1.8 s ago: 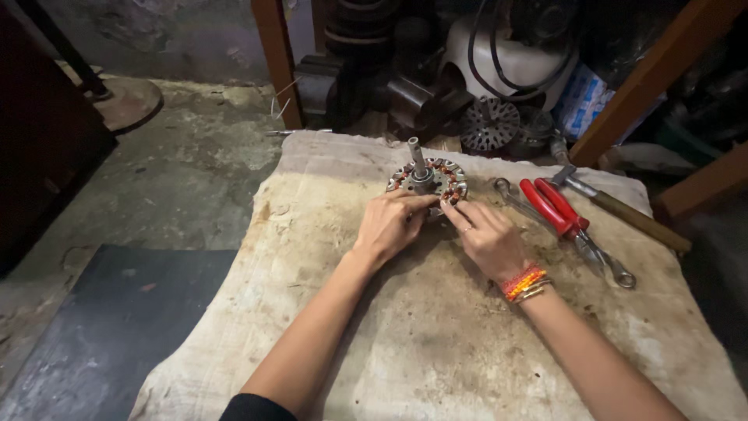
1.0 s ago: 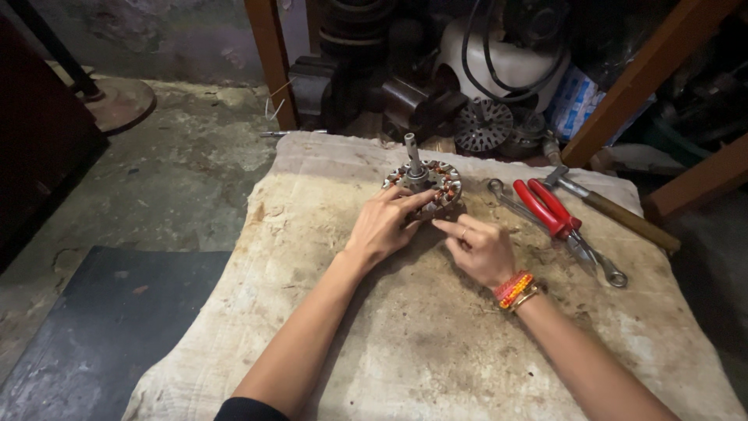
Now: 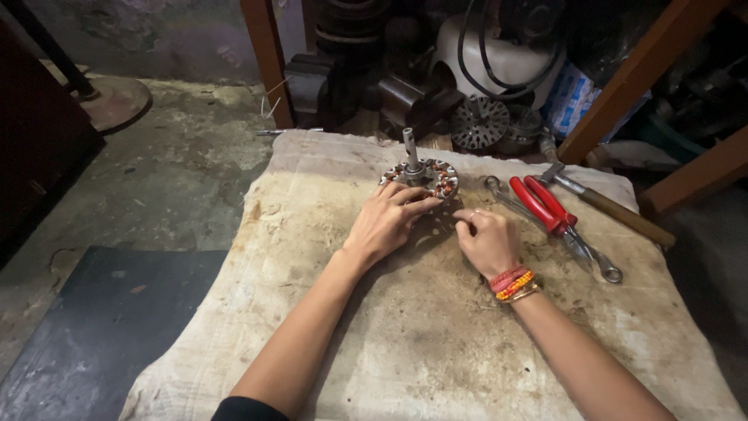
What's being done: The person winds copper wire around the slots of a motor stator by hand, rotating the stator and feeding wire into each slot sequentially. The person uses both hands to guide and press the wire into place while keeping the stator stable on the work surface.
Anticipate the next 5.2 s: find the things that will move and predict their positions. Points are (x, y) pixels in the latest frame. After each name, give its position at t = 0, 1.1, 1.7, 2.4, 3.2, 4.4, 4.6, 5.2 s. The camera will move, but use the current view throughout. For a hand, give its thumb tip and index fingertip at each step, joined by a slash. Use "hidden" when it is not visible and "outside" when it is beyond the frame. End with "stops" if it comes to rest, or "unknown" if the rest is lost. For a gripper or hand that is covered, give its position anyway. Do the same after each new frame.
left hand: (408, 219)/(436, 199) (413, 222)/(430, 198) (409, 224)/(437, 196) (412, 226)/(428, 181) (407, 230)/(438, 193) (410, 226)/(435, 201) stops
right hand: (462, 218)/(456, 213) (448, 224)/(442, 219) (464, 200)/(464, 205) (454, 205)/(441, 190) (441, 226)/(433, 212) (473, 196)/(466, 180) (471, 199)/(465, 180) (447, 207)/(435, 198)

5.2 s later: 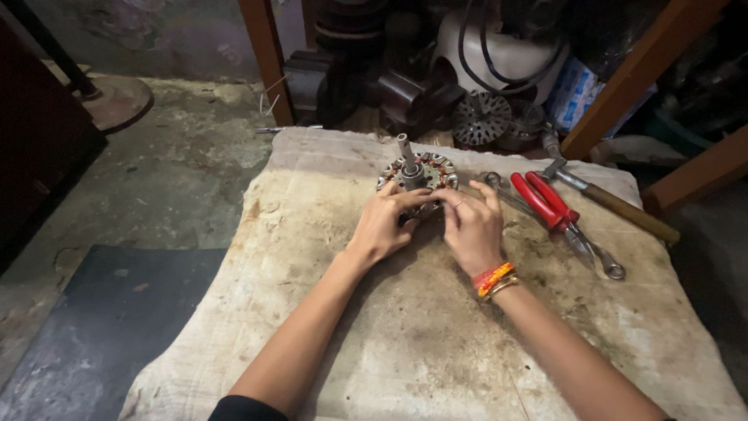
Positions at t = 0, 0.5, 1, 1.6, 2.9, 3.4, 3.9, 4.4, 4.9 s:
right hand: (447, 204)/(436, 195) (442, 218)/(444, 208) (439, 224)/(444, 226) (464, 236)/(459, 227) (477, 185)/(473, 180) (458, 204)/(466, 194) (466, 195)/(469, 194) (463, 199)/(462, 191) (444, 213)/(457, 204)

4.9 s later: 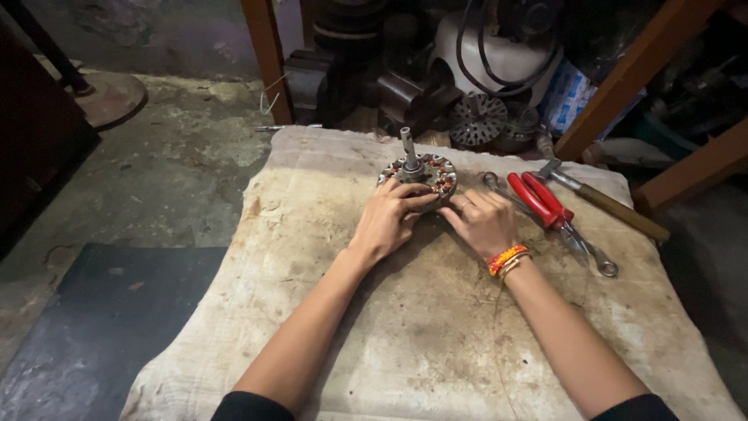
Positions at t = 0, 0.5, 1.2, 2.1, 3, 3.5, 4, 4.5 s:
thin copper wire: (497, 322) (492, 324) (483, 322) hidden hidden (471, 326) stops
right hand: (441, 212)/(454, 204) (446, 205)/(455, 205) (455, 198)/(459, 196) (451, 187)/(450, 185) (444, 225)/(435, 205) (440, 231)/(433, 218) (443, 227)/(438, 218) (449, 219)/(448, 214)

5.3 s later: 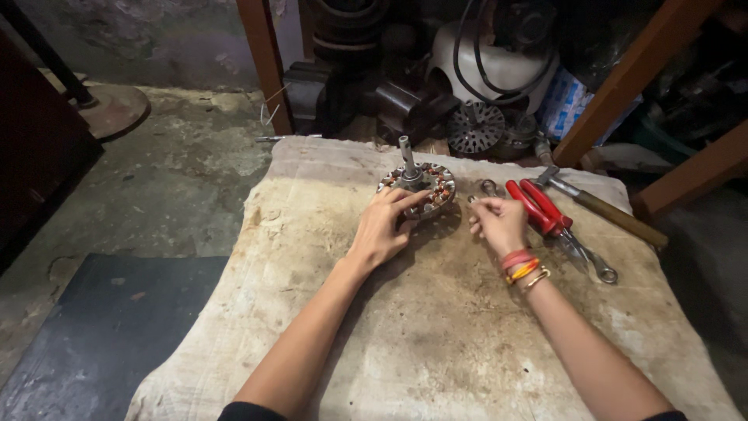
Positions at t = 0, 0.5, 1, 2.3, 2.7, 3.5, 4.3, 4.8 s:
thin copper wire: hidden hidden hidden hidden (444, 222) (455, 224) (453, 217) (458, 226)
left hand: (405, 224)/(427, 191) (407, 227)/(438, 202) (406, 229)/(433, 196) (406, 228)/(435, 201) (416, 217)/(386, 166) (417, 221)/(386, 170) (421, 232)/(443, 212) (416, 232)/(444, 214)
right hand: (474, 203)/(470, 203) (475, 202)/(464, 203) (463, 202)/(449, 193) (441, 239)/(435, 232) (457, 229)/(453, 223) (458, 224)/(460, 217) (457, 218)/(453, 214) (505, 246)/(497, 262)

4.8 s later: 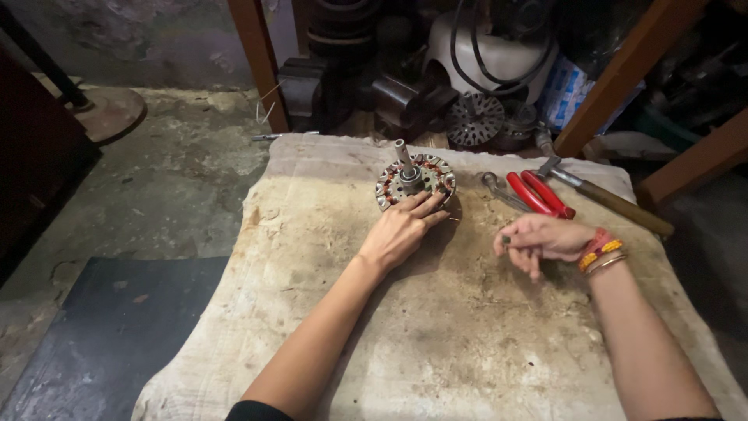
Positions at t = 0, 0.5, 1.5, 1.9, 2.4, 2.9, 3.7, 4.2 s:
thin copper wire: (459, 220) (464, 192) (455, 200) (452, 203) (444, 214) (453, 199) hidden hidden
left hand: (417, 227)/(444, 208) (414, 227)/(442, 207) (416, 222)/(440, 197) (421, 221)/(436, 196) (423, 222)/(435, 196) (423, 221)/(435, 196) (423, 223)/(436, 199) (424, 225)/(438, 191)
right hand: (507, 239)/(500, 255) (488, 168)/(486, 160) (467, 198)/(465, 172) (455, 207)/(460, 188) (447, 218)/(447, 212) (458, 201)/(458, 196) (453, 196)/(446, 191) (440, 217)/(438, 205)

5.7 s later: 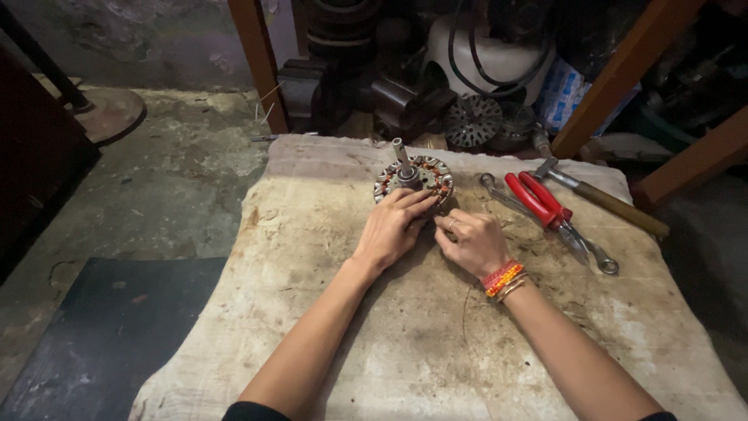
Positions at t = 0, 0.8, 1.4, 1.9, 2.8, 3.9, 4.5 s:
thin copper wire: (465, 310) (455, 205) hidden hidden hidden hidden (451, 194)
right hand: (437, 228)/(436, 222) (464, 206)/(462, 205) (464, 194)/(455, 189) (433, 218)/(430, 210) (455, 227)/(440, 221) (477, 196)/(485, 204) (463, 194)/(461, 189)

